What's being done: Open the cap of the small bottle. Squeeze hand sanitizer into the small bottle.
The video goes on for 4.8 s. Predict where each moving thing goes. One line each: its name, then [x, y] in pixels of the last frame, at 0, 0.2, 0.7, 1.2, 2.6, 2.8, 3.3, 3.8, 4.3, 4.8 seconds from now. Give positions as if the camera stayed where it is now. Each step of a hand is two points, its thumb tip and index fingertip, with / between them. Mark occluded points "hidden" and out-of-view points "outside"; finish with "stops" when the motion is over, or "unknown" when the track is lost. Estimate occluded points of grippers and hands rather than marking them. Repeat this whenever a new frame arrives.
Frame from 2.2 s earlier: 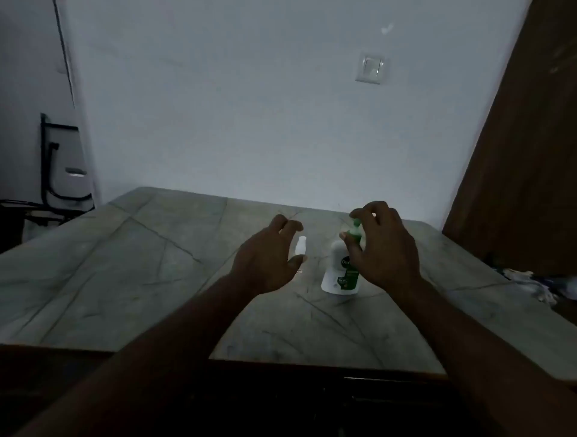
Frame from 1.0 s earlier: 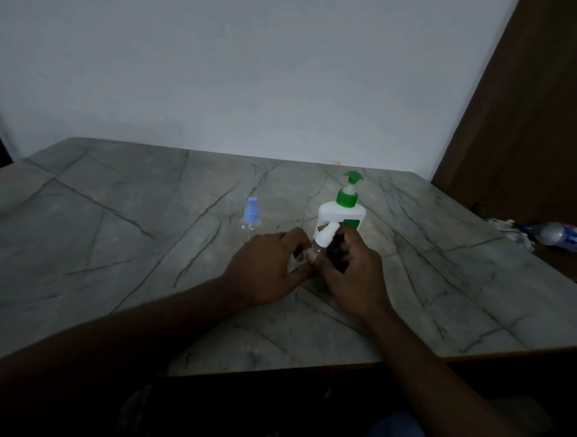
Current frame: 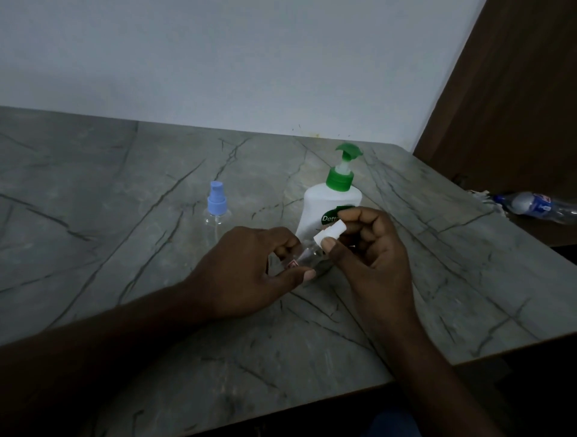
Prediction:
small clear plastic bottle: [300, 259] [303, 257] [303, 259] [305, 255] [270, 209] [274, 214] [287, 223] [325, 182] [315, 177] [307, 169]
white spray cap: [331, 233] [335, 230] [336, 232] [337, 227] [317, 261] [312, 261] [301, 259] stops
left hand: [313, 269]/[301, 251] [317, 269]/[303, 251] [318, 270]/[302, 251] [320, 268]/[307, 250] [282, 213]/[274, 219] [285, 220]/[276, 223] [303, 232]/[287, 222] [335, 186]/[318, 184] [327, 171]/[311, 173] [319, 167]/[309, 165]
right hand: [325, 242]/[341, 219] [323, 236]/[341, 219] [326, 239]/[343, 220] [332, 239]/[348, 212] [306, 262]/[318, 261] [284, 280]/[287, 265] [320, 251]/[328, 249] [352, 186]/[356, 123] [326, 186]/[343, 146] [378, 133]/[350, 135]

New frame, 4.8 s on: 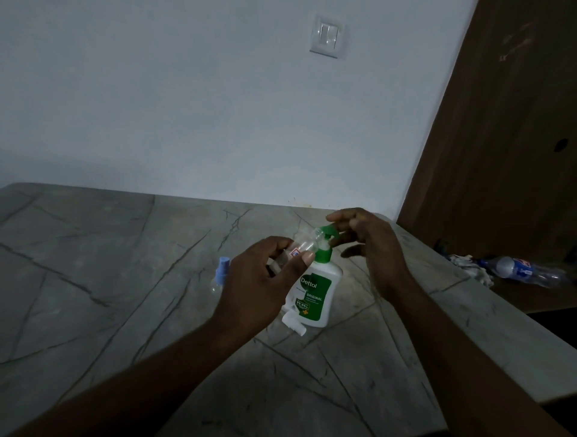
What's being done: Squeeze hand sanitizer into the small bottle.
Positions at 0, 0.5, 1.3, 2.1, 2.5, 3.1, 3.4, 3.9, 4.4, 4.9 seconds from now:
left hand: [304, 252]/[298, 246] [297, 258]/[288, 249] [284, 258]/[293, 264] [277, 252]/[300, 268] [291, 259]/[290, 262] [283, 253]/[289, 258] [277, 250]/[294, 263] stops
right hand: [352, 221]/[331, 220] [292, 194]/[289, 215] [302, 214]/[293, 225] [310, 217]/[301, 227] [311, 223]/[303, 228] [312, 214]/[307, 219] [312, 219]/[301, 226] [311, 209]/[304, 219] [316, 218]/[306, 225] [308, 225]/[303, 229]

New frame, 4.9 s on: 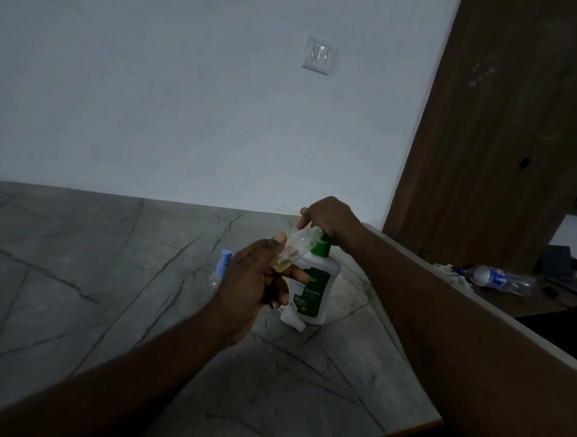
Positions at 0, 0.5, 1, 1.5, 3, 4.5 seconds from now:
left hand: [278, 238]/[298, 249] [279, 236]/[298, 247] [279, 238]/[297, 248] [280, 237]/[299, 247] [280, 238]/[306, 269] [295, 249]/[305, 259]
right hand: [306, 222]/[301, 226] [306, 218]/[297, 228] [306, 217]/[296, 227] [304, 210]/[299, 223] [293, 205]/[306, 215] [296, 196]/[310, 218]

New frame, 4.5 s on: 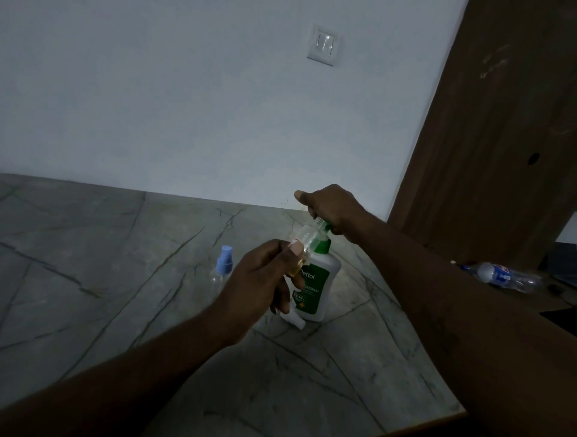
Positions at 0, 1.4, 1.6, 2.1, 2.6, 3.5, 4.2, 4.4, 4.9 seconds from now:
small clear plastic bottle: [303, 245] [297, 245] [293, 246] [296, 246] [298, 249] [296, 250] [295, 254] stops
left hand: [295, 247]/[306, 257] [302, 256]/[299, 251] [298, 254]/[295, 253] [300, 255]/[299, 256] [295, 254]/[292, 250] [304, 256]/[298, 258] [285, 242]/[310, 266] [279, 236]/[308, 269] [280, 239]/[306, 272]
right hand: [298, 192]/[311, 214] [286, 184]/[302, 216] [290, 203]/[303, 220] [291, 200]/[302, 211] [293, 204]/[303, 214] stops

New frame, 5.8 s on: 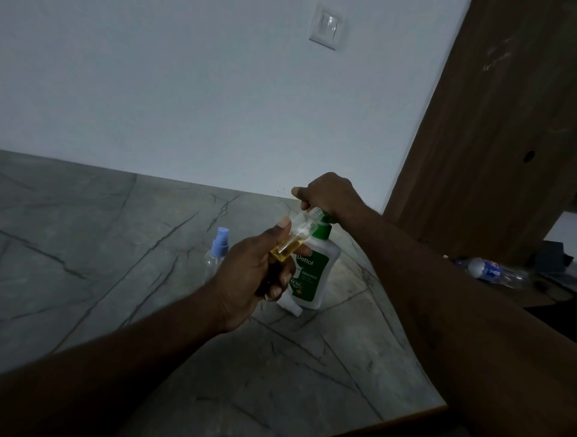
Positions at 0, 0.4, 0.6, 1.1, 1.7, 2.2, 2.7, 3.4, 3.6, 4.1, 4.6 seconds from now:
left hand: [281, 222]/[308, 254] [284, 222]/[313, 251] [284, 224]/[311, 254] [284, 222]/[315, 249] [281, 219]/[310, 246] [281, 217]/[307, 247] [281, 223]/[308, 252] [280, 222]/[308, 246] [281, 216]/[307, 240] [282, 220]/[309, 243] [287, 224]/[309, 249]
right hand: [294, 191]/[304, 208] [292, 181]/[304, 199] [293, 190]/[305, 208] [293, 183]/[305, 204] [295, 177]/[306, 196] [291, 184]/[303, 204] [288, 191]/[300, 211] [289, 189]/[300, 208] [290, 179]/[300, 200] [294, 182]/[304, 202] [294, 188]/[303, 206]

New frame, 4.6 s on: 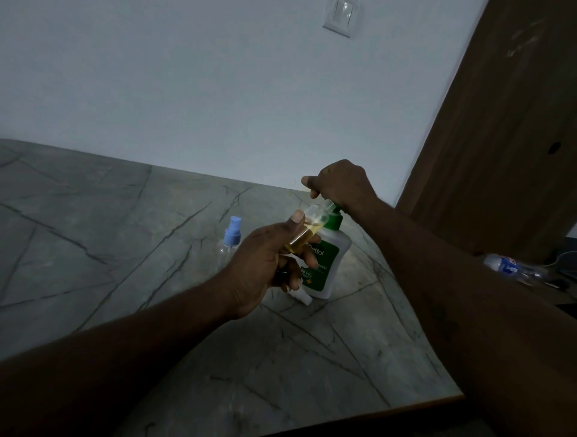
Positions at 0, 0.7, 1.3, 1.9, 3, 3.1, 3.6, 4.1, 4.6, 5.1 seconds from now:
right hand: [306, 180]/[315, 198] [302, 167]/[314, 184] [300, 167]/[313, 183] [303, 174]/[314, 193] [303, 178]/[313, 194] [303, 180]/[313, 197] [303, 181]/[314, 197] [304, 154]/[311, 184] [307, 177]/[311, 197] [308, 174]/[315, 195]

